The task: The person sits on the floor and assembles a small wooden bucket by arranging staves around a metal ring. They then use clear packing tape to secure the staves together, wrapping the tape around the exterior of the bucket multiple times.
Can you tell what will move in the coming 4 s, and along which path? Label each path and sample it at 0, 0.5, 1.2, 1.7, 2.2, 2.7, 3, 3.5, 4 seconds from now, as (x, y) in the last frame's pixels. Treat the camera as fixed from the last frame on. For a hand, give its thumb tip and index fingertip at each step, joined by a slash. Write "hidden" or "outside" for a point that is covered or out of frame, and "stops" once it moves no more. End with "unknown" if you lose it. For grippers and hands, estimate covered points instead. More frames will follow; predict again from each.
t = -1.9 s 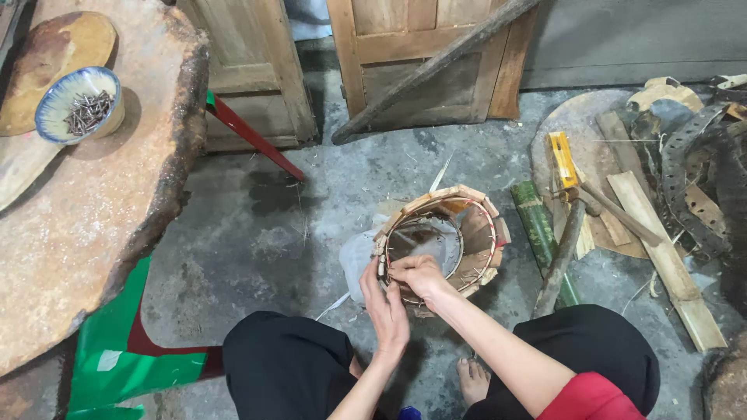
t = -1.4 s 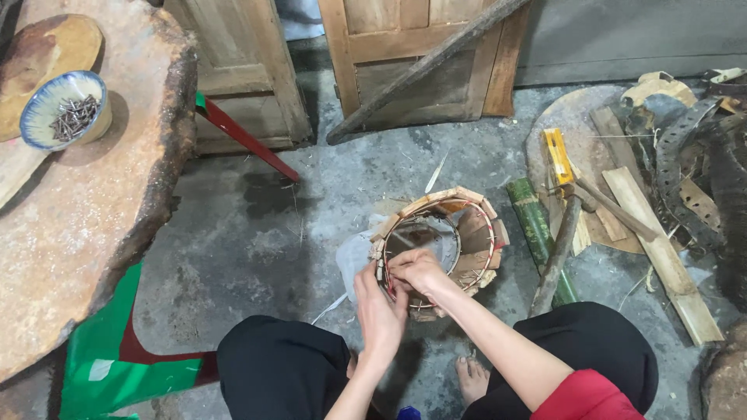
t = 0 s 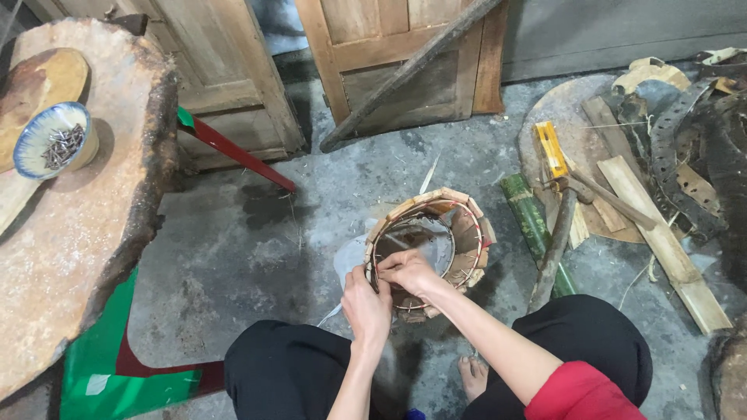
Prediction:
wooden stave bucket: (428, 252) (431, 248) (434, 247) (436, 249) (418, 253) (418, 253) (407, 242) stops
left hand: (378, 285)/(367, 270) (383, 284)/(361, 271) (382, 281)/(368, 274) (378, 283)/(366, 269) (384, 277)/(364, 258) (378, 260)/(355, 242) (361, 241)/(345, 221) (330, 244)/(340, 227) (334, 238)/(347, 237)
right hand: (379, 274)/(376, 266) (388, 262)/(359, 249) (368, 265)/(354, 256) (372, 265)/(358, 258) (444, 224)/(442, 191) (454, 204)/(447, 192) (460, 198)/(446, 189) (488, 198)/(456, 200) (465, 200)/(452, 217)

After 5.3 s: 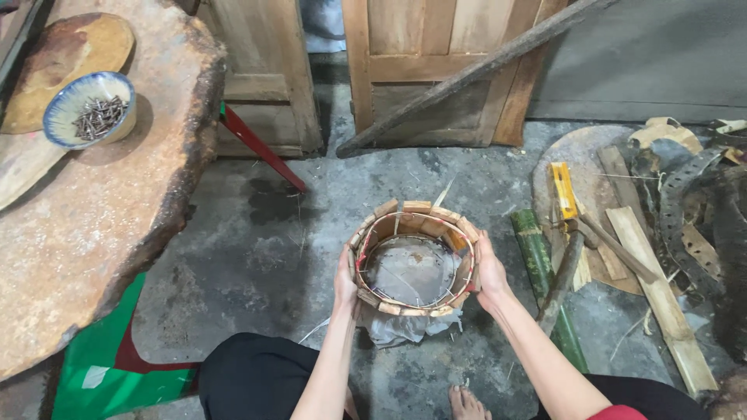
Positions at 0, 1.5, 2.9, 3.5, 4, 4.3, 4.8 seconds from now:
wooden stave bucket: (413, 258) (414, 260) (413, 288) (409, 283) (416, 270) (419, 275) (421, 281)
left hand: (340, 246)/(351, 244) (339, 251)/(352, 245) (313, 268)/(329, 242) (347, 308)/(321, 256) (339, 260)/(350, 258) (349, 257)/(358, 252) (361, 253)/(372, 242)
right hand: (482, 228)/(464, 241) (473, 228)/(462, 244) (519, 247)/(486, 212) (506, 242)/(477, 212) (484, 237)/(473, 253) (480, 251)/(471, 255) (479, 255)/(477, 276)

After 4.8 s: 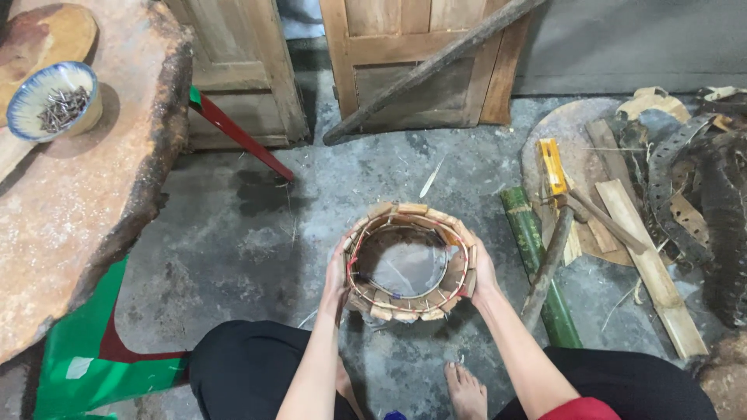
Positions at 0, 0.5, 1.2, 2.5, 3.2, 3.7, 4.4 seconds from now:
wooden stave bucket: (409, 261) (409, 253) (405, 241) (397, 242) (397, 240) (398, 240) (386, 234)
left hand: (348, 237)/(359, 226) (344, 231)/(354, 238) (335, 205)/(349, 211) (322, 219)/(335, 219) (290, 224)/(312, 221) (329, 220)/(344, 222) (248, 212)/(289, 166)
right hand: (466, 232)/(464, 254) (472, 222)/(466, 232) (470, 180)/(448, 194) (470, 212)/(451, 217) (513, 217)/(491, 211) (461, 205)/(458, 203) (533, 193)/(465, 145)

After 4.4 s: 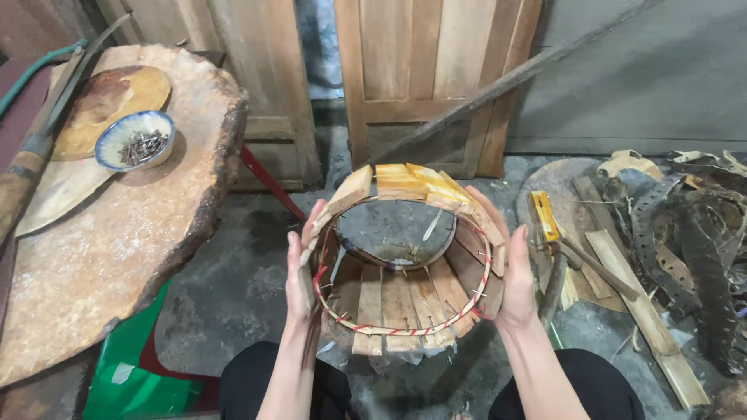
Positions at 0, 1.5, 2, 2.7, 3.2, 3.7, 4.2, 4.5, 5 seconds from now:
wooden stave bucket: (404, 258) (411, 280) (412, 276) (405, 262) (404, 275) (402, 280) (402, 280) (402, 282) (407, 284)
left hand: (290, 234)/(322, 200) (345, 247)/(359, 248) (337, 241)/(348, 249) (342, 240)/(352, 243) (350, 256)/(360, 256) (346, 265)/(355, 267) (336, 262)/(350, 265) (338, 263)/(351, 266) (343, 262)/(354, 266)
right hand: (526, 222)/(470, 185) (465, 219)/(450, 234) (464, 216)/(450, 230) (460, 228)/(447, 234) (458, 246)/(447, 253) (456, 250)/(448, 263) (438, 249)/(439, 245) (432, 242)/(436, 243) (460, 230)/(454, 238)

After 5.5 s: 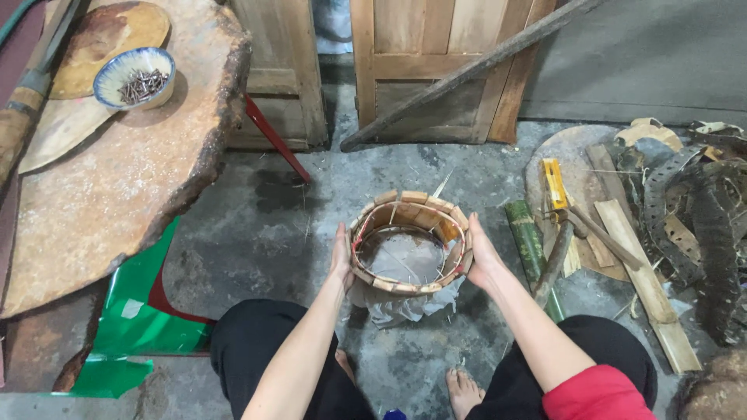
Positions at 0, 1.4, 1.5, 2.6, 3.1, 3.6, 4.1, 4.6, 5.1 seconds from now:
roll of clear packing tape: hidden hidden hidden outside outside outside outside (475, 259) (388, 237)
left hand: (346, 216)/(361, 223) (341, 216)/(355, 222) (340, 216)/(355, 221) (369, 231)/(344, 214) (365, 232)/(344, 211) (333, 212)/(319, 197) (334, 219)/(323, 203) (377, 235)/(380, 214) (375, 228)/(384, 225)
right hand: (468, 210)/(448, 227) (468, 218)/(452, 219) (467, 217)/(453, 221) (640, 347)/(652, 333) outside outside outside (475, 230)/(477, 208) (422, 241)/(408, 238)

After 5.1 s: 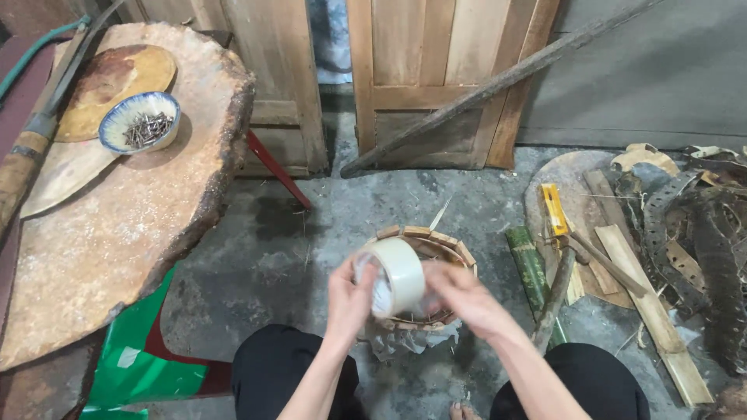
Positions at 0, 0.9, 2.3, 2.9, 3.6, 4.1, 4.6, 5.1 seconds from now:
roll of clear packing tape: (391, 276) (415, 260) (418, 253) (420, 256) stops
left hand: (377, 261)/(386, 258) (382, 255)/(403, 265) (384, 255)/(403, 265) (386, 256)/(407, 266) (376, 250)/(397, 265) (383, 256)/(396, 263) (387, 261)/(400, 262) (385, 259)/(388, 265)
right hand: (424, 274)/(410, 271) (439, 255)/(423, 252) (427, 277)/(436, 230) (428, 272)/(436, 231) (433, 278)/(432, 233) (432, 272)/(433, 235) (436, 277)/(430, 253) (454, 268)/(434, 258)

